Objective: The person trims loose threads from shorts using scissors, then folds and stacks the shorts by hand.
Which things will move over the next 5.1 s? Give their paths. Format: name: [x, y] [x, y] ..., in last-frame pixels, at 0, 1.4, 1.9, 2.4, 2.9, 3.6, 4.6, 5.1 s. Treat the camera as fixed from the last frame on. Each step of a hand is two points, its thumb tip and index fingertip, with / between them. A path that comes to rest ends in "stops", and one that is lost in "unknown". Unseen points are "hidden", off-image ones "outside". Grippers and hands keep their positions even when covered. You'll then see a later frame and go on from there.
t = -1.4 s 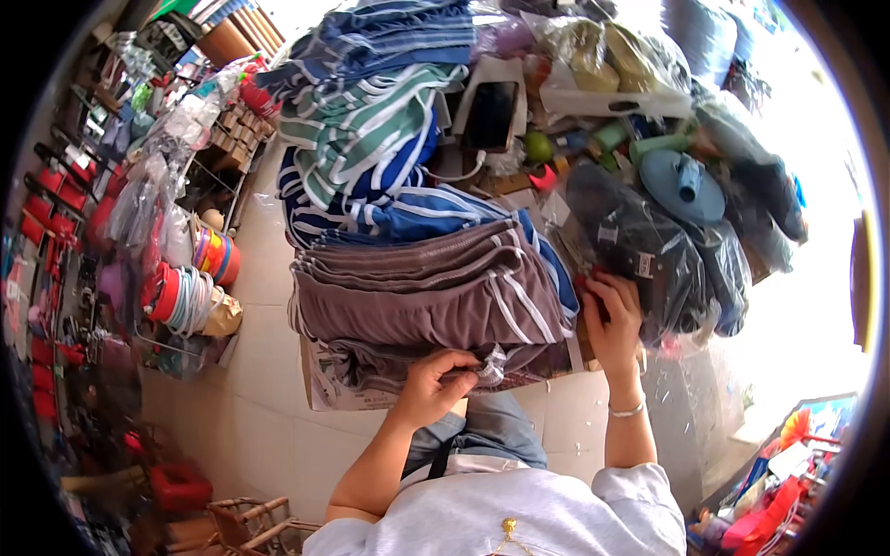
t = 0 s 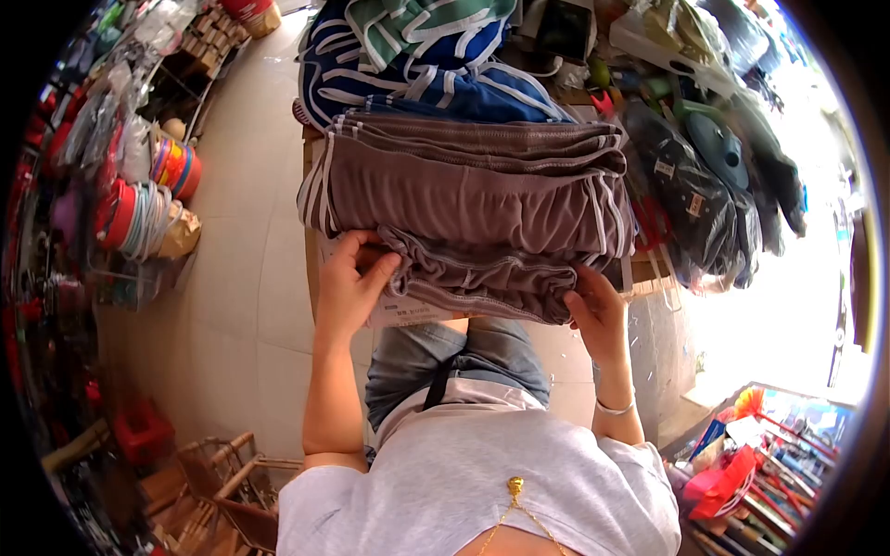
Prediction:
stack of brown shorts with white stripes: [466, 215] [478, 252] [466, 274] [467, 258] [488, 244] [468, 263] [494, 245] [463, 311]
left hand: [393, 254]/[382, 242] [336, 183]/[321, 147] [305, 267]/[299, 257] [314, 328]/[322, 325] [356, 134]/[343, 103] [334, 345]/[342, 340] [352, 161]/[345, 123] [326, 333]/[332, 328]
right hand: [566, 294]/[573, 266] [621, 202]/[635, 168] [610, 316]/[612, 308] [590, 326]/[583, 319] [612, 159]/[625, 136] [575, 346]/[569, 346] [596, 163]/[599, 125] [568, 352]/[577, 348]

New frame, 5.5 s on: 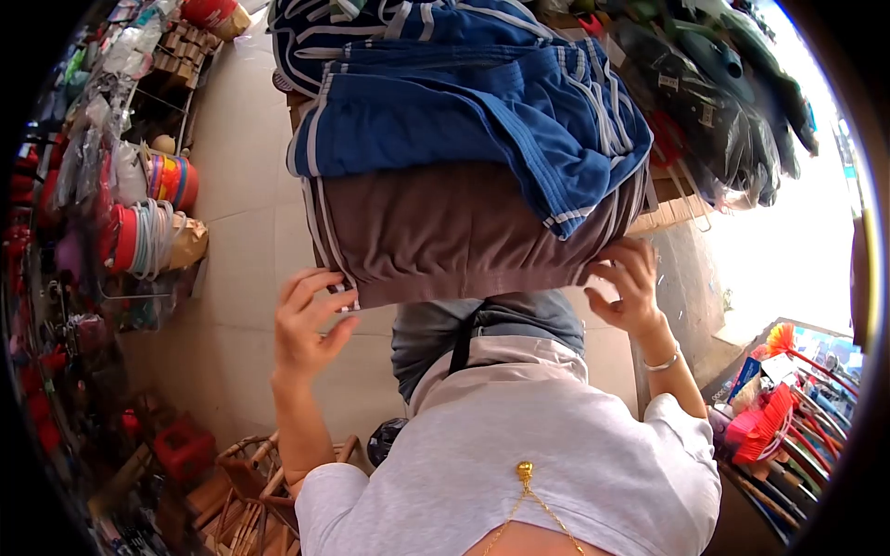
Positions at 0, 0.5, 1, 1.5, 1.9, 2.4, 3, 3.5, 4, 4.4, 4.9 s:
stack of brown shorts with white stripes: [459, 236] [489, 279] [489, 279] [489, 279] [489, 279] [489, 279] [489, 279] [489, 279] [489, 279] hidden hidden
stack of blue shorts with white stripes: [473, 111] [475, 104] [473, 172] [484, 165] [485, 163] [487, 161] [469, 169] [464, 166] [474, 173] [481, 174] [487, 170]
left hand: [339, 305]/[345, 287] [347, 98]/[332, 60] [333, 299]/[339, 295] [352, 286]/[355, 259] [448, 267]/[439, 204] [442, 267]/[435, 205] [339, 92]/[323, 67] [290, 113]/[277, 106] [329, 298]/[328, 306] [332, 307]/[344, 294] [335, 312]/[335, 293]
right hand: [590, 285]/[592, 266] [608, 211]/[602, 183] [606, 276]/[593, 265] [628, 231]/[618, 214] [610, 226]/[618, 232] [585, 255]/[588, 247] [546, 91]/[559, 63] [588, 117]/[597, 98] [607, 296]/[611, 290] [593, 301]/[592, 293] [604, 308]/[600, 305]

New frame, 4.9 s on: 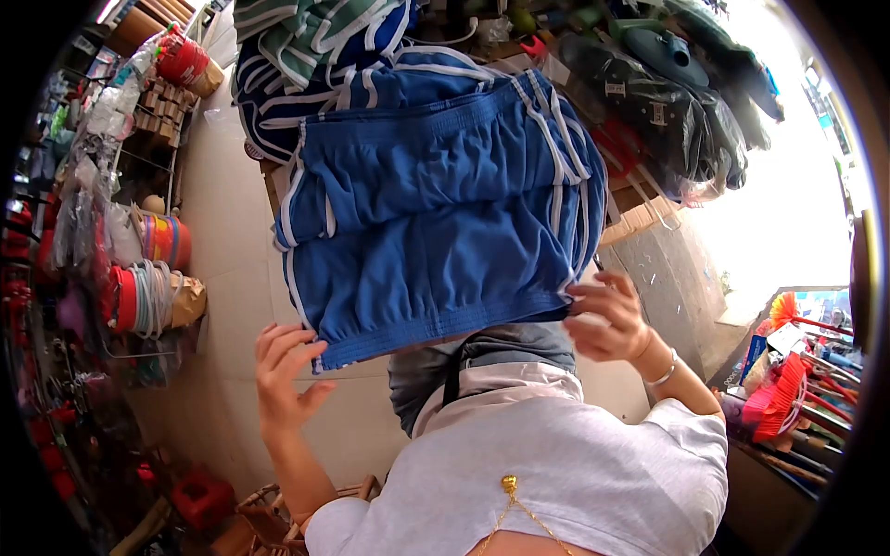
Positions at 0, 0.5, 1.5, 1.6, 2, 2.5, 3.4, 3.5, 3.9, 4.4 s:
left hand: [324, 362]/[322, 345] [324, 137]/[307, 119] [281, 230]/[271, 200] [309, 166]/[292, 133] [283, 164]/[278, 156] [228, 263]/[217, 254] [280, 350]/[275, 336] [290, 360]/[278, 353] [333, 386]/[322, 380] [337, 166]/[320, 130]
right hand: [574, 327]/[568, 326] [530, 92]/[537, 77] [556, 150]/[547, 128] [519, 102]/[516, 82] [531, 81]/[536, 71] [640, 134]/[648, 131] [592, 288]/[598, 293] [609, 301]/[617, 300] [578, 317]/[580, 315] [542, 115]/[551, 106]

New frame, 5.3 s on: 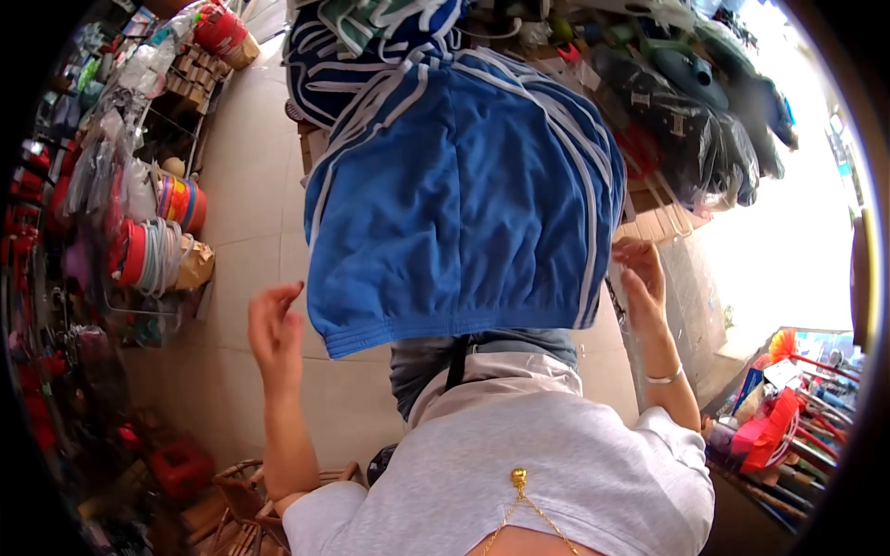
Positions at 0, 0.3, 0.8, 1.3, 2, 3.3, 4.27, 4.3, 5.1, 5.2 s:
stack of brown shorts with white stripes: hidden hidden hidden hidden [368, 429] [483, 301] [491, 303] stops
stack of blue shorts with white stripes: [463, 208] [461, 206] [458, 207] [256, 219] [323, 403] [462, 190] [477, 190] stops
left hand: [309, 323]/[289, 296] [335, 269]/[321, 236] [348, 257]/[358, 245] [123, 342]/[131, 302] [284, 481]/[287, 467] [331, 298]/[323, 266] [423, 178]/[407, 109] stops
right hand: [622, 274]/[621, 249] [602, 262]/[602, 222] [575, 297]/[571, 254] [488, 95]/[442, 33] [308, 351]/[308, 366] [602, 208]/[585, 187] [469, 86]/[453, 53] [468, 75]/[453, 41] outside outside

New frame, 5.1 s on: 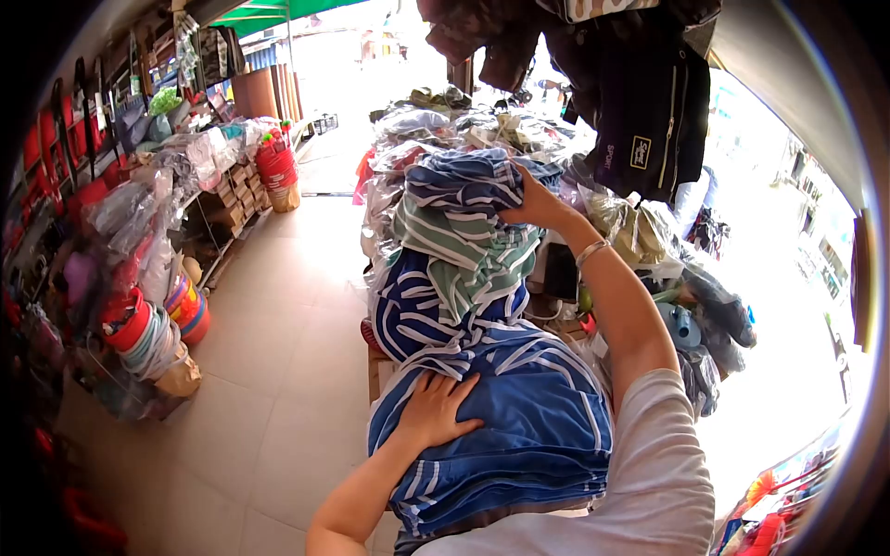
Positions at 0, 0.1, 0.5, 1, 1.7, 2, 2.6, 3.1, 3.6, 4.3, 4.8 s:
bundle of navy shorts: [473, 181] [474, 180] [473, 185] [497, 148] [707, 320] [728, 310] [689, 339] [671, 353] stops
navy shorts with white trim: hidden hidden hidden hidden hidden hidden hidden [690, 321] [691, 320] [707, 301] [584, 372]
left hand: [480, 424]/[476, 375] [480, 425]/[475, 376] [480, 424]/[474, 375] [480, 423]/[475, 375] [543, 448]/[563, 427] [700, 536]/[708, 519] [635, 379]/[646, 376] [650, 320]/[650, 311] [667, 327]/[667, 311] [604, 123]/[618, 114] [459, 166]/[504, 125]
right hand: [496, 216]/[504, 158] [499, 206]/[506, 163] [497, 231]/[505, 168] [541, 149]/[539, 149] [782, 211]/[774, 193] [736, 272]/[747, 247] [715, 331]/[728, 307] [716, 324]/[719, 308] [715, 334]/[718, 323] [769, 351]/[757, 307] [770, 256]/[774, 227]

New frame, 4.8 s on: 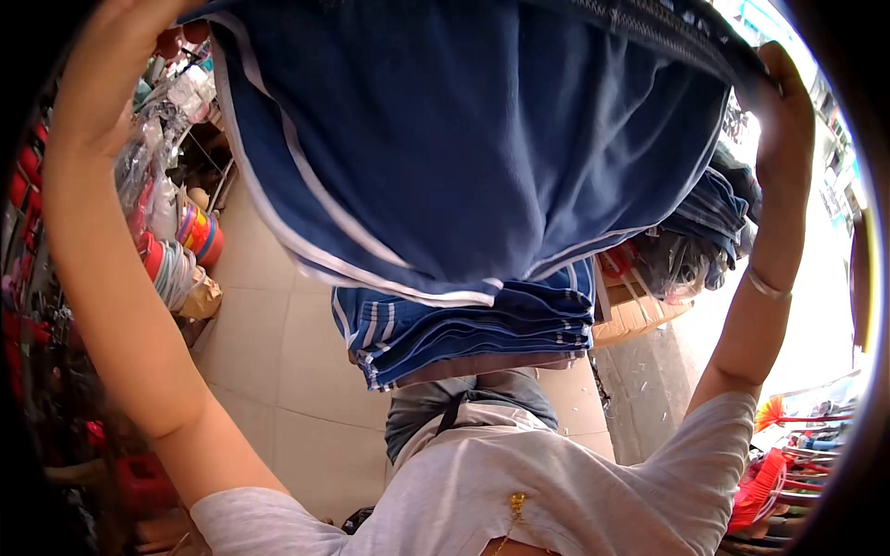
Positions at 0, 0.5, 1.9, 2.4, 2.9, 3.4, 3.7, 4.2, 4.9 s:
stack of blue shorts with white stripes: [466, 331] [466, 331] [466, 331] [466, 331] [466, 331] [472, 333] [469, 353] [465, 370] [465, 370]
navy shorts with white trim: [473, 139] [426, 156] [482, 219] [478, 228] [478, 242] [482, 239] [482, 265] [486, 269] [525, 273]
left hand: outside [155, 82]/[183, 46] [382, 298]/[386, 290] [377, 340]/[377, 318] [403, 384]/[385, 340] [375, 365]/[377, 332] [363, 372]/[350, 350] [453, 291]/[455, 238] [508, 398]/[543, 334]
right hand: [753, 67]/[756, 46] [709, 47]/[698, 1] [573, 303]/[557, 282] [570, 299]/[565, 285] [563, 358]/[555, 311] [569, 325]/[561, 290] [577, 336]/[580, 315] [507, 271]/[499, 226] [591, 364]/[605, 334]

